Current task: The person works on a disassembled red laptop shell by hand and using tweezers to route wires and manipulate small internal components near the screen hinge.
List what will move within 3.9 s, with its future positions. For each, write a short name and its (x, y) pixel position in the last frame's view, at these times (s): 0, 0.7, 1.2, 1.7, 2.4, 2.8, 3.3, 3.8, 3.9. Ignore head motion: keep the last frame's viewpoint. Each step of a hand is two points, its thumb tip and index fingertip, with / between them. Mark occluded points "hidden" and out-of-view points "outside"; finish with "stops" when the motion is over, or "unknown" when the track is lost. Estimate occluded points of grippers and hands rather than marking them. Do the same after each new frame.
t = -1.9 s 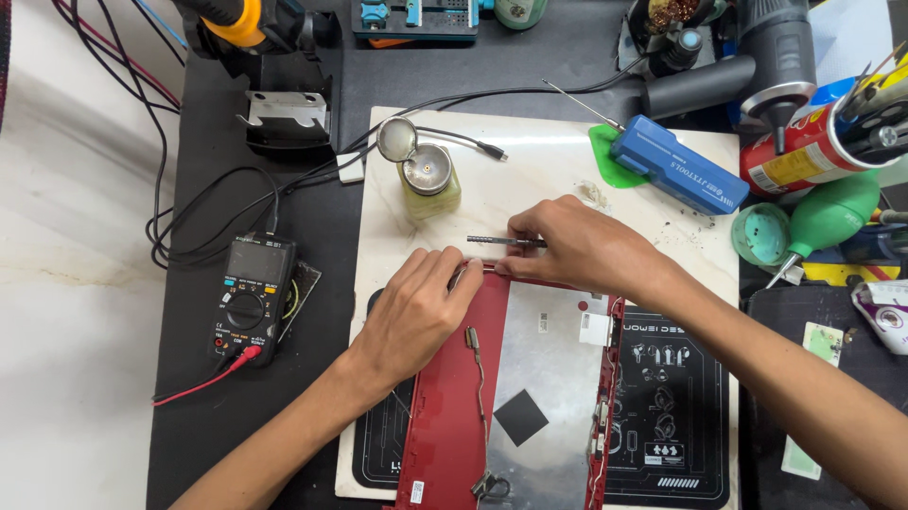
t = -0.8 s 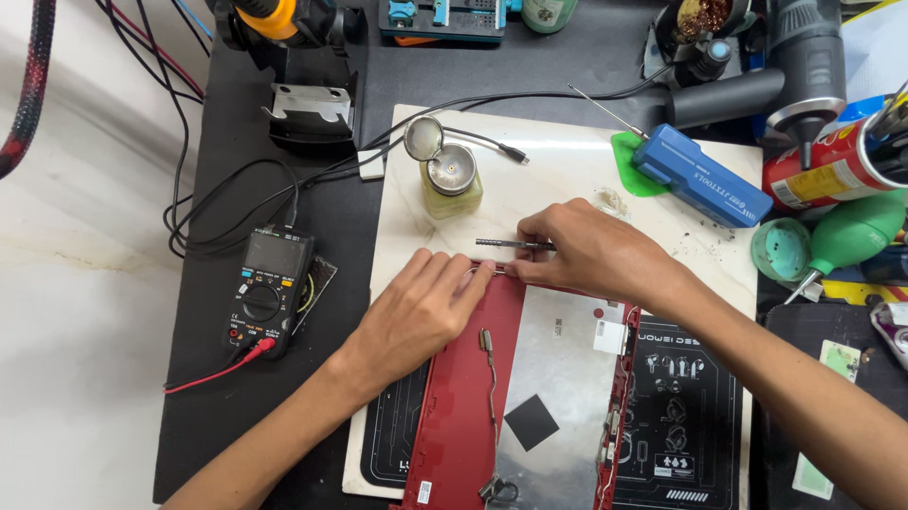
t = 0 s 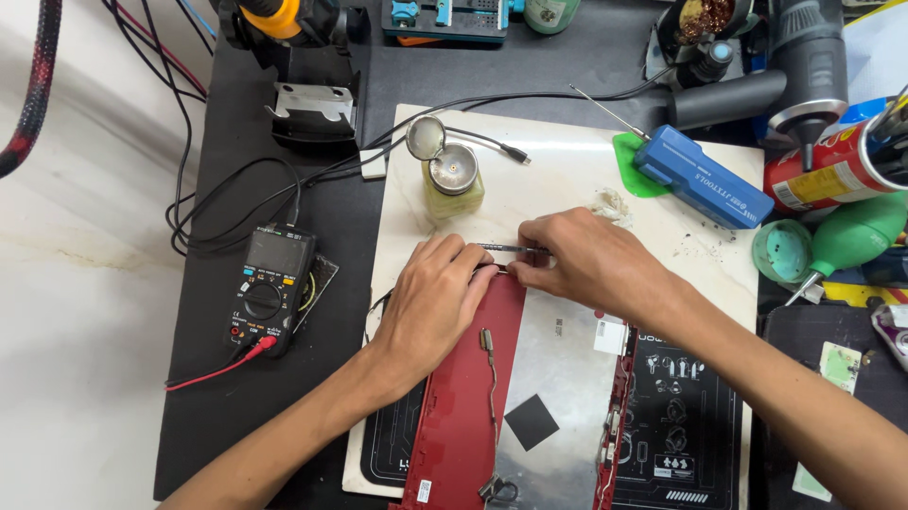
left hand: (491, 273)/(485, 263) (492, 272)/(485, 268) (487, 279)/(478, 272) (486, 276)/(474, 272) (482, 270)/(469, 269) (474, 265)/(462, 263) (476, 266)/(471, 258) (469, 282)/(478, 267) (460, 285)/(477, 266)

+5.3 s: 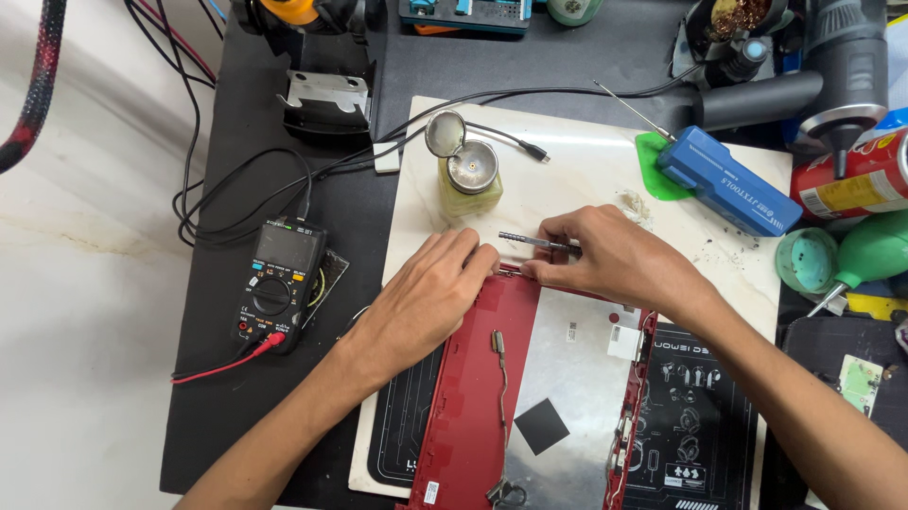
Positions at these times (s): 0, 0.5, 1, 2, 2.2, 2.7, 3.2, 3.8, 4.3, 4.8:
slim metal precision tool: (559, 246) (558, 246) (556, 248) (556, 250) (555, 250) (554, 249) (548, 251) (533, 248) stops
thin black and white antenna wires: (505, 271) (503, 270) (504, 269) (502, 266) (502, 266) (503, 267) (500, 268) (493, 265) (484, 264) (486, 264)
left hand: (466, 280)/(481, 268) (479, 275)/(482, 266) (473, 278)/(488, 264) (490, 272)/(481, 264) (487, 273)/(480, 266) (480, 276)/(477, 270) (484, 275)/(476, 269) (486, 278)/(479, 266) (470, 278)/(464, 267) (478, 270)/(471, 257)
right hand: (535, 267)/(549, 263) (533, 269)/(544, 262) (531, 272)/(545, 263) (524, 276)/(550, 268) (531, 273)/(540, 259) (527, 271)/(536, 260) (528, 272)/(538, 260) (518, 270)/(519, 258) (516, 270)/(520, 258) (508, 267)/(519, 256)

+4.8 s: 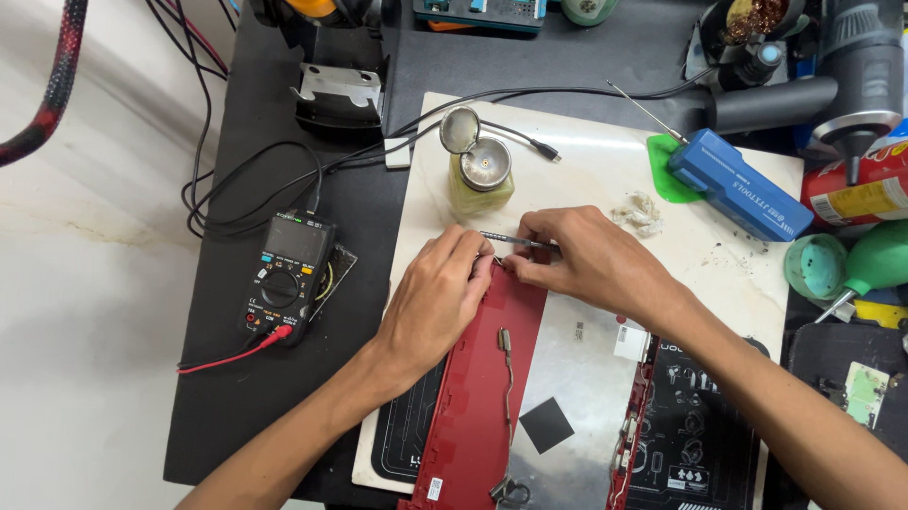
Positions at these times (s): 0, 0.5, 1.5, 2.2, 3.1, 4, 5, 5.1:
red laptop lid shell: (535, 402) (535, 400) (532, 404) (531, 403) (534, 412) (549, 401) (499, 368) (504, 364)
slim metal precision tool: (539, 245) (536, 245) (539, 247) (536, 248) hidden (809, 360) (750, 294) (746, 293)
thin black and white antenna wires: (497, 261) (499, 260) (498, 262) (483, 281) (480, 273) (532, 265) (639, 293) (648, 292)
left hand: (489, 266)/(482, 254) (490, 277)/(482, 263) (494, 262)/(486, 253) (482, 301)/(489, 272) (492, 307)/(463, 268) (546, 284)/(543, 247) (578, 289)/(640, 270) (577, 294)/(646, 263)
right hand: (519, 264)/(529, 253) (514, 263)/(532, 250) (518, 272)/(527, 263) (510, 265)/(523, 258) outside (802, 385)/(765, 335) (730, 304)/(740, 277) (725, 304)/(738, 277)

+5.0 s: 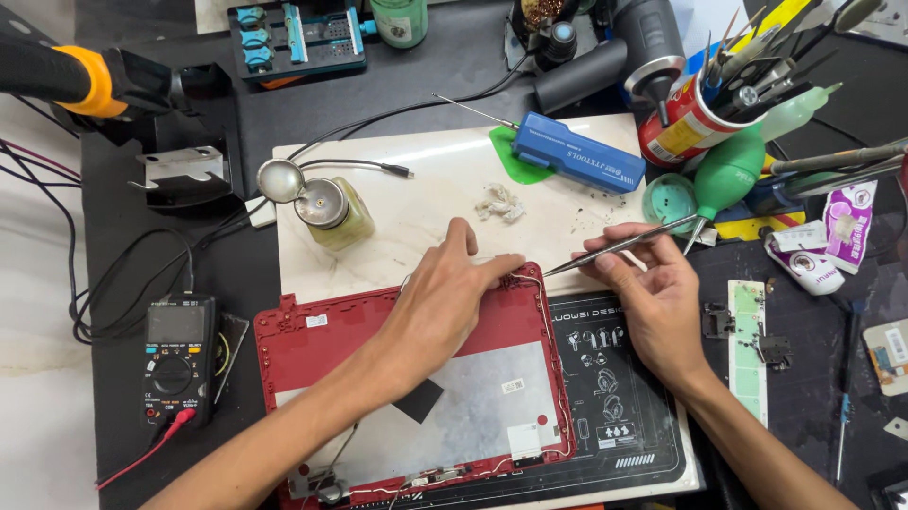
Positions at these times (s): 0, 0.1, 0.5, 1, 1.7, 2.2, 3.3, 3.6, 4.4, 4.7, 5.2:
thin black and white antenna wires: (519, 278) (523, 275) (522, 278) (501, 279) (519, 277) stops
left hand: (462, 292)/(515, 256) (460, 298)/(514, 249) (473, 302)/(503, 268) (484, 304)/(520, 265) (487, 311)/(512, 272) (491, 315)/(515, 280) (489, 320)/(506, 283) (484, 334)/(512, 282) (498, 293)/(497, 285) (504, 284)/(498, 275) (499, 301)/(518, 273)
right hand: (606, 261)/(610, 232) (603, 262)/(608, 232) (597, 262)/(601, 235) (593, 264)/(600, 239) stops

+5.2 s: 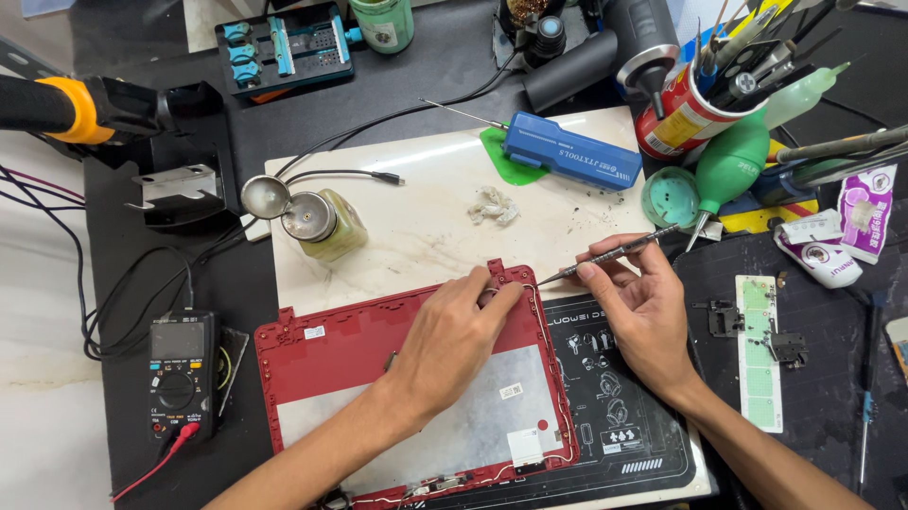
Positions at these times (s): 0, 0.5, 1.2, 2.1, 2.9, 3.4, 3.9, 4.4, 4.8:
slim metal precision tool: (609, 255) (607, 255) (608, 253) (566, 320) (615, 245) (607, 258) (609, 258) (612, 259) (610, 266)
left hand: (493, 313)/(511, 283) (489, 318)/(507, 284) (491, 323)/(507, 290) (487, 325)/(505, 289) (486, 326)/(506, 292) (484, 328)/(506, 290) (485, 326)/(501, 298) stops
right hand: (587, 273)/(595, 248) (588, 273)/(595, 249) (587, 272)/(595, 245) (549, 332)/(532, 283) (602, 255)/(608, 238) (586, 265)/(598, 251) (589, 265)/(605, 251) (584, 267)/(602, 255) (581, 272)/(605, 259)

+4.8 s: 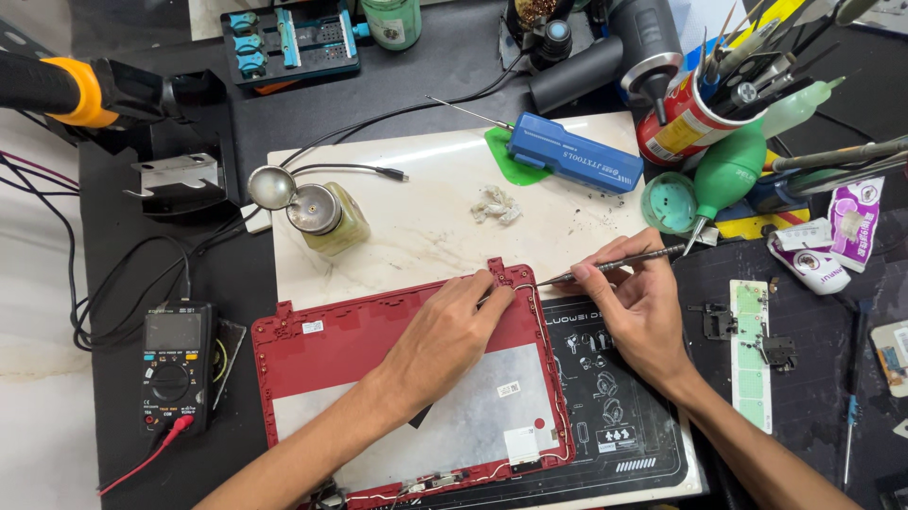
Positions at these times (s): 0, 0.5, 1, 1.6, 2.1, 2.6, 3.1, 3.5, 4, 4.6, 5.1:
slim metal precision tool: (611, 265) (569, 326) (561, 310) (550, 219) (524, 218) stops
left hand: (482, 318)/(500, 290) (488, 320)/(502, 293) (487, 318)/(497, 297) (487, 321)/(497, 300) (497, 314)/(500, 295) (505, 299)/(498, 286) (483, 301)/(491, 282) (477, 322)/(492, 286) (494, 308)/(491, 292) (504, 311)/(498, 305) (498, 305)/(490, 304)
right hand: (583, 270)/(607, 258) (571, 323)/(549, 293) (552, 319)/(540, 276) (545, 235)/(545, 223) (517, 225)/(520, 207) (515, 228)/(522, 210) stops

